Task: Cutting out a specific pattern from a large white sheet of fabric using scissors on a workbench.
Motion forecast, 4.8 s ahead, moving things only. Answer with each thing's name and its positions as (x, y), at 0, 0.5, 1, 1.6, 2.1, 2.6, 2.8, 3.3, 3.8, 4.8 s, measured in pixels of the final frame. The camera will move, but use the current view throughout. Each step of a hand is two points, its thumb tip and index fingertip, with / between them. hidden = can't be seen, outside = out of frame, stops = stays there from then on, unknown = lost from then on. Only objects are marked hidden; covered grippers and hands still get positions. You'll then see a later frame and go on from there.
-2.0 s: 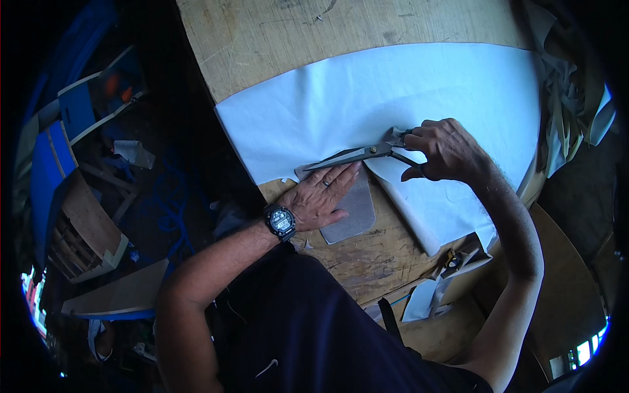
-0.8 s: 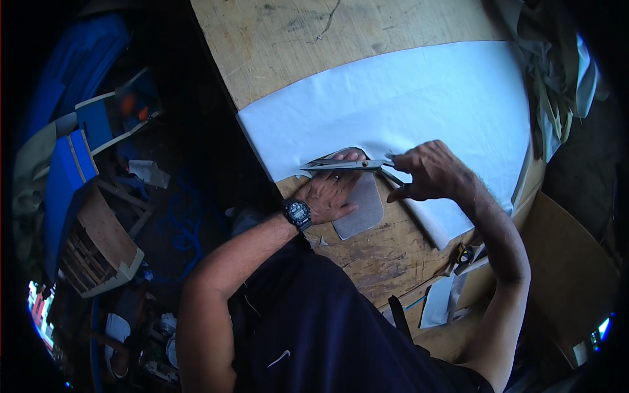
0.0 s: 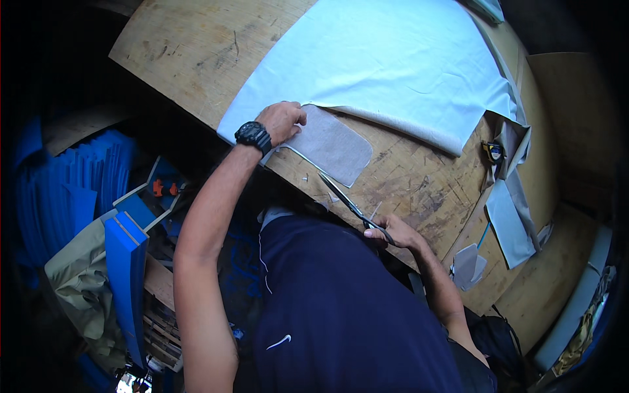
large metal scissors: (359, 213) (360, 209) (334, 180) (329, 176) (323, 172) (320, 168) (351, 194) (402, 216) stops
large white fabric sheet: (383, 64) (383, 64) (383, 64) (383, 64) (383, 64) (383, 64) (383, 64) (383, 64) (382, 43) (376, 74)
grey rounded fabric template: (327, 144) (326, 144) (327, 142) (326, 141) (325, 141) (325, 141) (329, 145) (347, 159) (446, 215) (471, 244)
white rounded fabric cutout: hidden hidden hidden hidden hidden hidden hidden (320, 124) (439, 221) hidden
left hand: (298, 128)/(300, 122) (294, 132)/(293, 125) (295, 133)/(295, 125) (295, 134)/(294, 127) (296, 134)/(295, 126) (295, 133)/(295, 126) (301, 133)/(304, 123) (336, 151)/(341, 144) (380, 135)/(383, 113) (262, 59)/(249, 51)
right hand: (364, 233)/(376, 240) (368, 227)/(379, 236) (339, 200)/(355, 205) (333, 197)/(350, 200) (323, 192)/(345, 197) (319, 189)/(341, 192) (362, 221)/(376, 200) (407, 241)/(423, 222) (447, 228)/(451, 218) (423, 178)/(444, 180)

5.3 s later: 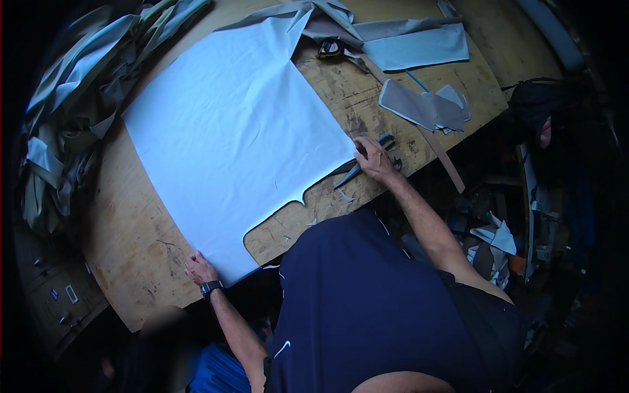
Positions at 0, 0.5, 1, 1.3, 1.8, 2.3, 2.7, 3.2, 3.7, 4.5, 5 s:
large metal scissors: (358, 167) (373, 141) (388, 144) (388, 144) (388, 144) (388, 144) (398, 142) (390, 132) stops
grey rounded fabric template: (411, 105) (411, 105) (416, 104) (411, 103) (418, 101) (369, 130) (298, 168) (303, 163) (313, 158) stops
left hand: (197, 252)/(196, 257) (194, 254)/(192, 258) (278, 156)/(271, 151) (377, 103)/(369, 101) (382, 108)/(374, 97) (315, 137)/(337, 135) (273, 187)/(268, 190) (264, 182)/(260, 185) (277, 181)/(272, 183) (278, 184)/(275, 190) (282, 187)/(278, 194)
right hand: (359, 157)/(356, 141) (379, 148)/(381, 139) (431, 129)/(430, 128) (424, 111)/(428, 110) (429, 107)/(433, 105) (374, 107)/(368, 84) (348, 134)/(343, 117) (331, 150)/(328, 138) (340, 152)/(342, 144) (346, 155)/(350, 147) (349, 156)/(352, 148)

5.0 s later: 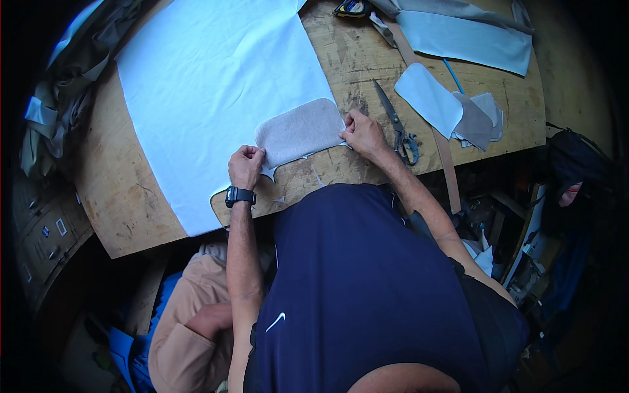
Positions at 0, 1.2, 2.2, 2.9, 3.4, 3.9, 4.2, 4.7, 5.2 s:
large metal scissors: (396, 123) (396, 123) (396, 123) (396, 123) (396, 123) (397, 125) (396, 126) (400, 134) (366, 175)
left hand: (261, 149)/(257, 155) (308, 159)/(319, 144) (283, 141)/(280, 135) (282, 138)/(279, 132) (282, 136)/(282, 130) (313, 131)/(309, 119) (313, 132)/(309, 118) stops
right hand: (342, 134)/(349, 126) (346, 133)/(354, 125) (356, 131)/(361, 130) (321, 171)/(314, 165) (357, 159)/(355, 155) (403, 154)/(410, 136) (403, 161)/(408, 144) (405, 161)/(410, 155) (365, 206)/(381, 208)

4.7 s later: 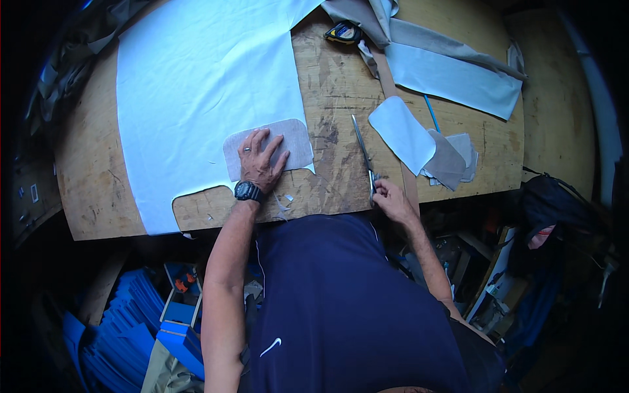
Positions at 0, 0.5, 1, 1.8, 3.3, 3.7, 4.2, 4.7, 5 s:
large metal scissors: (369, 165) (327, 203) (317, 198) (320, 199) (361, 191) (369, 166) (357, 162) (359, 161) (362, 172)
right hand: (370, 193)/(376, 187) (323, 233)/(339, 237) (307, 222)/(317, 229) (310, 222)/(321, 231) (374, 214)/(389, 216) (383, 183)/(398, 171) (377, 177)/(388, 166) (377, 176)/(388, 166) (385, 190)/(396, 169)

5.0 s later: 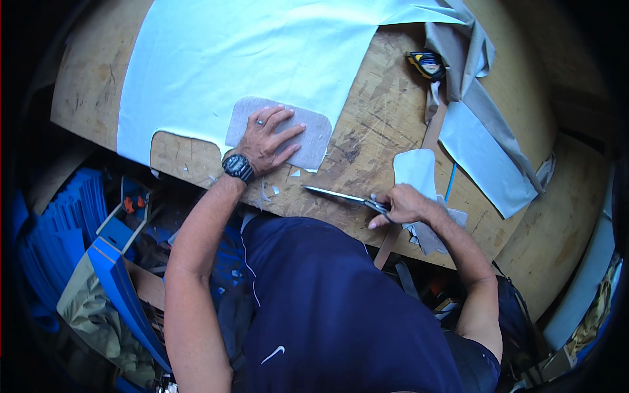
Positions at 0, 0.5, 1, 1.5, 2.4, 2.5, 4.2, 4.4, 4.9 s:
large metal scissors: (359, 200) (341, 188) (329, 180) (336, 180) (349, 179) (349, 179) (373, 145) (371, 142) (370, 139)
right hand: (370, 229)/(390, 212) (339, 216)/(344, 227) (318, 203)/(324, 214) (328, 203)/(333, 215) (343, 200)/(352, 209) (343, 199)/(353, 208) (380, 176)/(401, 163) (381, 174)/(402, 159) (379, 169)/(400, 153)

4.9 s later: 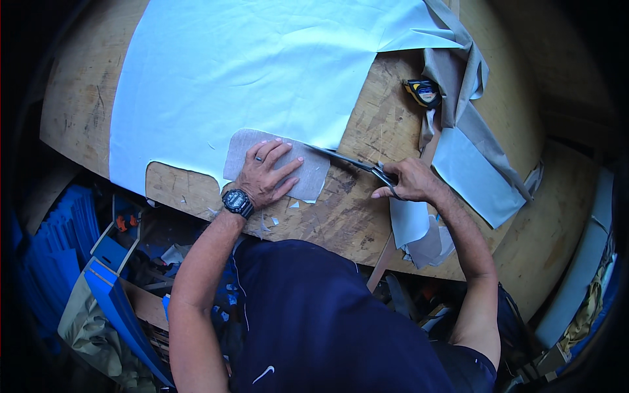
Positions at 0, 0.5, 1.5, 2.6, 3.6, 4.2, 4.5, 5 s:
large metal scissors: (366, 167) (347, 160) (328, 149) (316, 145) (313, 120) (304, 101) (298, 96) (297, 92)
left hand: (293, 178)/(300, 161) (295, 179)/(300, 161) (296, 179)/(301, 161) (280, 172)/(258, 140) (286, 173)/(265, 141) unknown
right hand: (375, 197)/(395, 180) (361, 190)/(383, 176) (342, 178)/(363, 165) (330, 176)/(353, 159) (340, 142)/(355, 119) (340, 105)/(341, 85) (332, 92)/(328, 75) (327, 78)/(321, 68)

